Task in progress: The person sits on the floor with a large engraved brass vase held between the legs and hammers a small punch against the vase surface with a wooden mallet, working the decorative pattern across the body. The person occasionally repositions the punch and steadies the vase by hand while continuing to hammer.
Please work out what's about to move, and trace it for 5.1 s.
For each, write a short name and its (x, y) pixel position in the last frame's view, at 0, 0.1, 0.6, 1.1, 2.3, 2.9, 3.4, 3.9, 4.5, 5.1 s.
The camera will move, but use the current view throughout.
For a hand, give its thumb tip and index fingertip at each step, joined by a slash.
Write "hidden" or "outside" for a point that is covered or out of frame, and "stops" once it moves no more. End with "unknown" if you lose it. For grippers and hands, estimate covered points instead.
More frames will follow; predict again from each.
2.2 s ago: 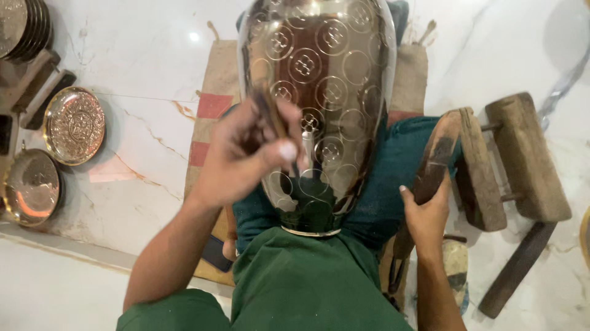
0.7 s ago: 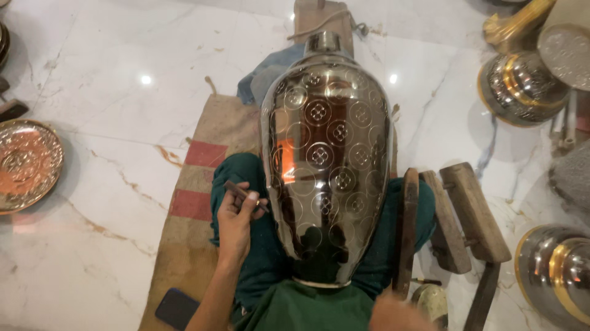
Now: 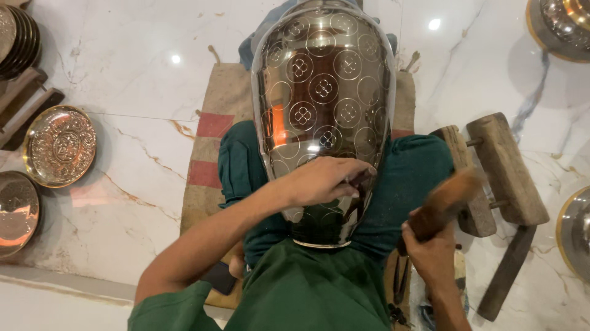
small metal punch: (362, 175) (364, 178) (355, 188) (303, 206) (369, 183) (362, 179) (320, 181) (305, 201) (304, 198) (333, 180)
flat wooden mallet stick: (436, 211) (408, 210) (432, 208) (444, 214) (435, 195) (451, 198) (414, 183) (438, 210) (439, 201) (446, 199)
left hand: (355, 196)/(372, 168) (353, 198)/(375, 173) (347, 197)/(362, 184) (313, 200)/(313, 188) (356, 198)/(380, 180) (353, 194)/(367, 172) (331, 184)/(326, 174) (317, 195)/(311, 191) (317, 186)/(310, 176) (339, 183)/(336, 173)
right hand: (405, 224)/(437, 198) (406, 231)/(424, 195) (423, 222)/(454, 190) (410, 206)/(356, 176) (409, 212)/(438, 197) (421, 213)/(441, 193) (418, 191)/(396, 149) (411, 199)/(364, 171) (395, 189)/(355, 154) (429, 196)/(407, 159)

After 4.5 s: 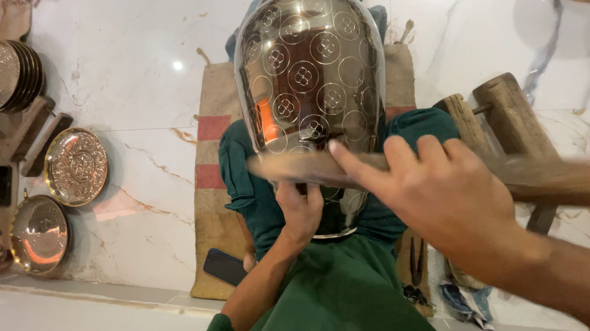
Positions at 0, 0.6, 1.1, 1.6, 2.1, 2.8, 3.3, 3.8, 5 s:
small metal punch: (301, 188) (326, 166) (358, 170) (347, 167) (351, 175) (307, 195) (298, 208) (303, 195) (367, 192)
flat wooden mallet stick: (429, 177) (443, 173) (457, 179) (416, 197) (458, 183) (432, 194) (413, 191) (386, 179) (451, 203)
left hand: (313, 174)/(304, 165) (333, 169)/(328, 159) (351, 184)/(367, 167) (344, 183)/(353, 156) (343, 187)/(358, 164) (322, 187)/(315, 179) (312, 189)/(301, 181) (317, 183)/(309, 176) (355, 203)/(379, 187)
right hand: (383, 169)/(334, 138) (426, 171)/(397, 136) (419, 200)/(441, 166) (413, 210)/(426, 164) (424, 200)/(460, 174) (407, 193)/(365, 161) (396, 185)/(344, 156) (384, 178)/(348, 142) (428, 204)/(435, 192)

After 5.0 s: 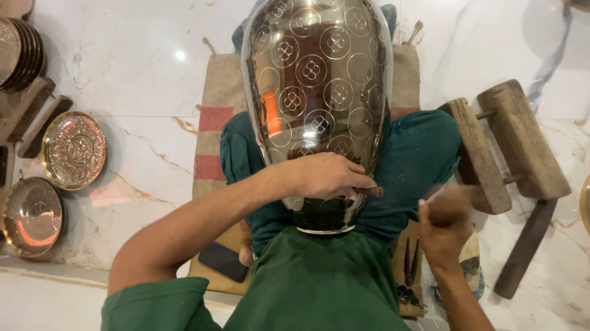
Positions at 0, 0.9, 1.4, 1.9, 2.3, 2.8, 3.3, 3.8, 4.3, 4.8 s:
small metal punch: (368, 190) (364, 174) (360, 171) (323, 163) (306, 184) (301, 196) (280, 162) (306, 172) (302, 195) (304, 182)
flat wooden mallet stick: (449, 206) (430, 190) (442, 190) (421, 171) (425, 182) (339, 215) (439, 175) (422, 159) (437, 191) (399, 169)
left hand: (355, 201)/(380, 186) (350, 188)/(375, 170) (350, 184)/(371, 166) (328, 174)/(326, 160) (319, 176)/(313, 170) (317, 184)/(309, 180) (293, 160)/(282, 157) (322, 169)/(309, 163) (313, 183)/(310, 171) (318, 172)/(313, 164)
right hand: (426, 207)/(434, 195) (412, 208)/(441, 184) (425, 201)/(454, 182) (432, 183)/(393, 139) (407, 168)/(347, 142) (334, 207)/(272, 199) (425, 176)/(375, 136) (425, 164)/(388, 123) (384, 179)/(333, 154) (414, 169)/(364, 136)

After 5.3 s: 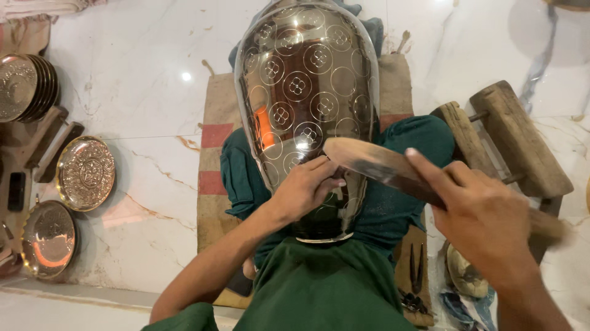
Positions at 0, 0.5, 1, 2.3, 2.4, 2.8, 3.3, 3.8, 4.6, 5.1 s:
large engraved brass vase: (309, 115) (309, 115) (309, 115) (309, 115) (309, 115) (309, 115) (322, 117) (320, 116) (312, 110) (312, 110)
small metal punch: (337, 173) (362, 181) (366, 189) (361, 175) (307, 131) (204, 84) hidden hidden (216, 117) (332, 118)
flat wooden mallet stick: (442, 191) (424, 188) (474, 210) (431, 208) (448, 199) (445, 137) (422, 137) (418, 138) (430, 130) (468, 150)
left hand: (341, 183)/(344, 167) (351, 196)/(370, 182) (353, 201)/(375, 186) (353, 182)/(373, 164) (332, 136)/(336, 119) (199, 58)/(196, 48) (239, 73)/(266, 79) (242, 74)/(273, 86) (226, 108)/(220, 102) (333, 138)/(339, 107)
right hand: (426, 192)/(412, 146) (416, 207)/(436, 182) (432, 206)/(483, 198) (423, 210)/(450, 192) (417, 206)/(449, 185) (413, 143)/(435, 119) (409, 125)/(405, 118) (412, 121)/(400, 123) (414, 129)/(420, 125) (441, 174)/(495, 134)

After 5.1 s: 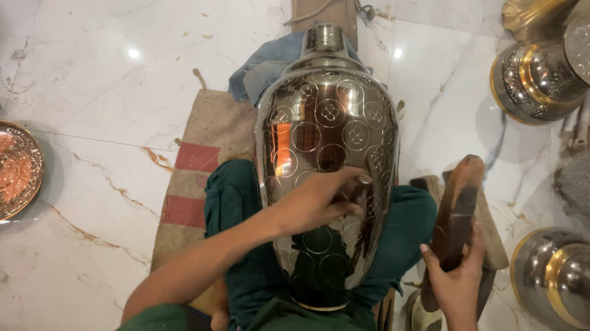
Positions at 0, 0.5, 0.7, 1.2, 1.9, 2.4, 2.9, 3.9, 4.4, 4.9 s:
small metal punch: (356, 187) (370, 200) (364, 201) (309, 229) (358, 205) (374, 203) (378, 211) (313, 203) (305, 206) (305, 215)
flat wooden mallet stick: (453, 230) (502, 256) (457, 226) (426, 226) (431, 242) (407, 241) (483, 246) (397, 190) (413, 185) (365, 180)
left hand: (356, 208)/(363, 178) (356, 215)/(382, 194) (354, 213)/(374, 195) (322, 226)/(318, 210) (355, 220)/(374, 201) (358, 218)/(389, 198) (362, 222)/(388, 206) (330, 204)/(321, 201) (326, 202)/(315, 195) (324, 204)/(310, 196)
right hand: (428, 247)/(475, 221) (460, 251)/(496, 234) (444, 243)/(477, 201) (416, 227)/(356, 188) (437, 256)/(455, 218) (403, 264)/(427, 226) (427, 251)/(478, 233) (425, 193)/(364, 165) (423, 191)/(370, 157) (400, 190)/(351, 143)

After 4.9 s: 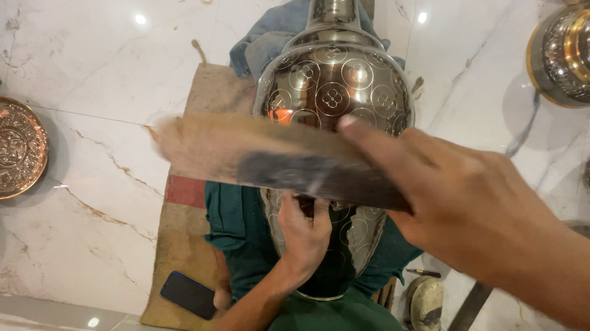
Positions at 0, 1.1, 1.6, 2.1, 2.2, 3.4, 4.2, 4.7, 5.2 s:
small metal punch: (306, 204) (375, 185) (377, 186) (370, 186) (372, 184) hidden (311, 191) (322, 192) (352, 188)
flat wooden mallet stick: (369, 177) (497, 204) (477, 224) (454, 216) (505, 245) (382, 241) (421, 195) (415, 179) (462, 199)
left hand: (326, 193)/(311, 184) (364, 201)/(379, 178) (365, 205)/(381, 183) (359, 204)/(381, 175) (360, 204)/(382, 177) (325, 209)/(320, 202) (330, 194)/(316, 182) (335, 200)/(330, 190) (344, 205)/(356, 183)
right hand: (409, 188)/(356, 134) (442, 221)/(483, 193) (440, 238)/(469, 204) (442, 234)/(473, 198) (457, 230)/(497, 212) (417, 244)/(345, 199) (419, 211)/(391, 150) (431, 226)/(430, 154) (460, 223)/(473, 184)

